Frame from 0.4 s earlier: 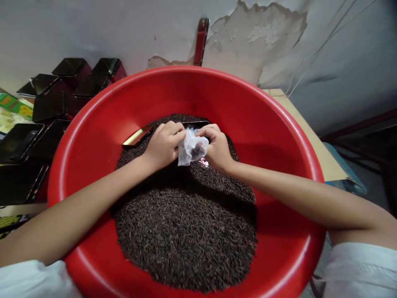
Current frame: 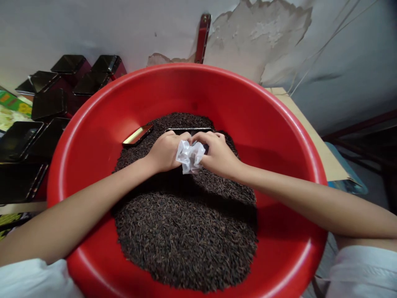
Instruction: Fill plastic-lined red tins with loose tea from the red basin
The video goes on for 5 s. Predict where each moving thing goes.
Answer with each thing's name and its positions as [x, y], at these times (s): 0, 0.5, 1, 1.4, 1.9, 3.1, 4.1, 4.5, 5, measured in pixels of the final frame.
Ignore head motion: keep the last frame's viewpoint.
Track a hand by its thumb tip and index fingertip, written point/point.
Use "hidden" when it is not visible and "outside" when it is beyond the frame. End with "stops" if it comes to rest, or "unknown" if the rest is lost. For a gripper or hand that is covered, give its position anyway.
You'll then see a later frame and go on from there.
red tea tin: [189, 145] [186, 143] [192, 142] [191, 143] [190, 128] [190, 134] [191, 149] [187, 137] [191, 137]
black and gold tin lid: [137, 136] [137, 136] [137, 136] [137, 136] [137, 136] [136, 123] [174, 104] [189, 119] [190, 122]
clear plastic liner bag: [190, 155] [187, 143] [190, 134] [191, 131] [186, 131] [190, 126] hidden hidden hidden
left hand: [190, 155]/[187, 149] [191, 146]/[181, 148] [199, 157]/[204, 136] [194, 151]/[190, 128] [190, 141]/[187, 123] [140, 127]/[136, 126] [185, 126]/[196, 101] [161, 112]/[165, 113] [181, 119]/[176, 115]
right hand: [194, 155]/[188, 150] [188, 149]/[183, 144] [191, 135]/[195, 118] [192, 150]/[188, 119] [183, 144]/[185, 120] [207, 112]/[206, 102] [178, 168]/[201, 87] [200, 151]/[195, 99] [201, 145]/[192, 108]

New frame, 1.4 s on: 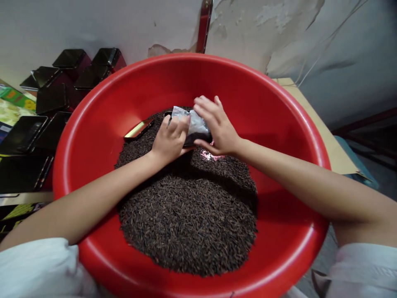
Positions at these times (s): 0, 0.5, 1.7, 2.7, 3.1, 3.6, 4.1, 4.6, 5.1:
red tea tin: [191, 135] [190, 120] [190, 127] [189, 139] [187, 130] [191, 129] [192, 129] [193, 130] [190, 142]
black and gold tin lid: [138, 130] [138, 130] [136, 117] [170, 90] [188, 110] [190, 114] [189, 110] [192, 116] [191, 128]
left hand: [194, 144]/[190, 120] [190, 134]/[187, 115] [141, 121]/[137, 120] [181, 112]/[193, 88] [160, 104]/[164, 106] [180, 111]/[175, 107] [179, 112]/[174, 109] [175, 111]/[174, 105] [180, 106]/[176, 115]
right hand: [192, 141]/[188, 110] [183, 136]/[185, 112] [206, 103]/[206, 92] [176, 157]/[198, 73] [200, 143]/[194, 89] [202, 137]/[191, 99] [203, 105]/[204, 96] [202, 106]/[204, 102] [190, 119]/[203, 117]

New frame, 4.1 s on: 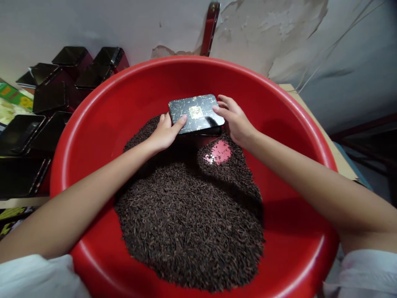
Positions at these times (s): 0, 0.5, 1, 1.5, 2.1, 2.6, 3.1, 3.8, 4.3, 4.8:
red tea tin: [197, 132] [198, 134] [195, 146] [197, 141] [196, 139] [198, 139] [190, 141] [191, 140] [197, 137] [203, 141]
black and gold tin lid: [196, 113] [199, 120] [198, 132] [201, 127] [199, 124] [200, 124] [198, 118] [202, 119] [201, 122] [204, 124]
left hand: [185, 115]/[179, 111] [182, 114]/[179, 108] [188, 109]/[182, 118] [191, 109]/[185, 110] [193, 118]/[191, 108] [194, 120]/[192, 108] [176, 102]/[192, 108] [184, 108]/[193, 105] [203, 98]/[201, 112] [217, 151]/[223, 119]
right hand: [210, 109]/[210, 99] [209, 109]/[210, 105] [198, 123]/[209, 121] [199, 122]/[215, 113] [200, 123]/[211, 112] [199, 119]/[210, 112] [170, 141]/[178, 102] [174, 133]/[178, 99] [212, 106]/[217, 99] [213, 120]/[211, 119]

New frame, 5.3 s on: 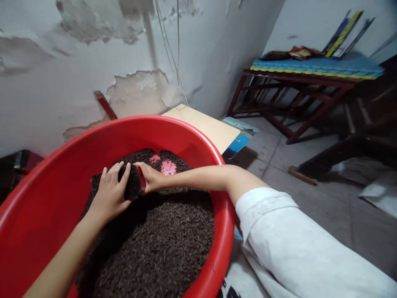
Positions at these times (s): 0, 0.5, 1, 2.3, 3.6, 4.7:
red tea tin: [133, 182] [177, 134] [225, 124] [207, 112] [203, 112] [203, 112]
black and gold tin lid: [116, 184] [169, 108] [232, 102] [211, 97] [207, 97] [207, 97]
left hand: [134, 189]/[131, 163] [182, 152]/[199, 103] [237, 121]/[237, 107] [241, 123]/[238, 123] [243, 114]/[238, 115] [121, 279]/[121, 262]
right hand: [138, 195]/[132, 166] [173, 145]/[186, 102] [228, 127]/[233, 119] [207, 112]/[218, 105] [214, 113]/[208, 116] [159, 182]/[160, 178]

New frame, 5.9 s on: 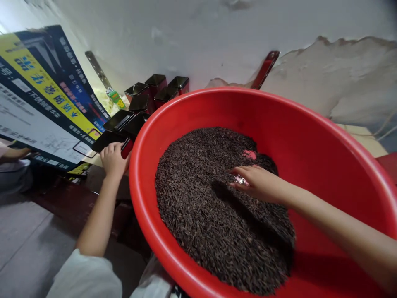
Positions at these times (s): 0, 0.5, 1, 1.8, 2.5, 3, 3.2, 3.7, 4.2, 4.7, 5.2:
red tea tin: [123, 147] [132, 133] [159, 88] [236, 139] [229, 141] [235, 156] [232, 151] [229, 149] [228, 149] [231, 149] [231, 143]
black and gold tin lid: [108, 142] [117, 126] [150, 66] [222, 148] [226, 148] [246, 106] [216, 99] [193, 138] [194, 136] [195, 133] [195, 133]
clear plastic liner bag: hidden hidden hidden hidden hidden [237, 155] [237, 155] [232, 146] [230, 147] [232, 150] [234, 154]
right hand: [230, 182]/[230, 175] [234, 180]/[235, 174] [236, 143]/[233, 147] [240, 148]/[240, 139] [229, 156]/[242, 135] [251, 153]/[247, 132] [252, 153]/[248, 134] [248, 151]/[254, 138] [246, 148]/[248, 142] [233, 161]/[243, 149] [241, 147]/[243, 139]

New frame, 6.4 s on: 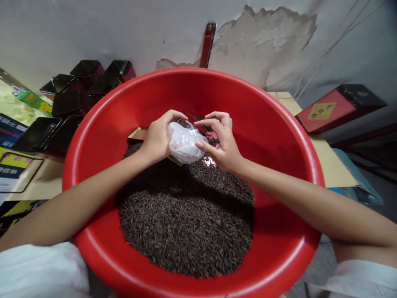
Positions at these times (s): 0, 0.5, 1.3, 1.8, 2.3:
red tea tin: [186, 137] [192, 129] [185, 143] [188, 148] [186, 149]
clear plastic liner bag: [185, 142] [195, 161] [208, 127] [207, 121] [211, 113]
left hand: [188, 135]/[186, 122] [198, 156]/[203, 124] [188, 136]/[190, 129] [194, 166]/[181, 124] [194, 157]/[183, 121]
right hand: [194, 140]/[194, 125] [189, 157]/[192, 152] [234, 110]/[214, 115] [237, 101]/[222, 108] [207, 142]/[195, 134]

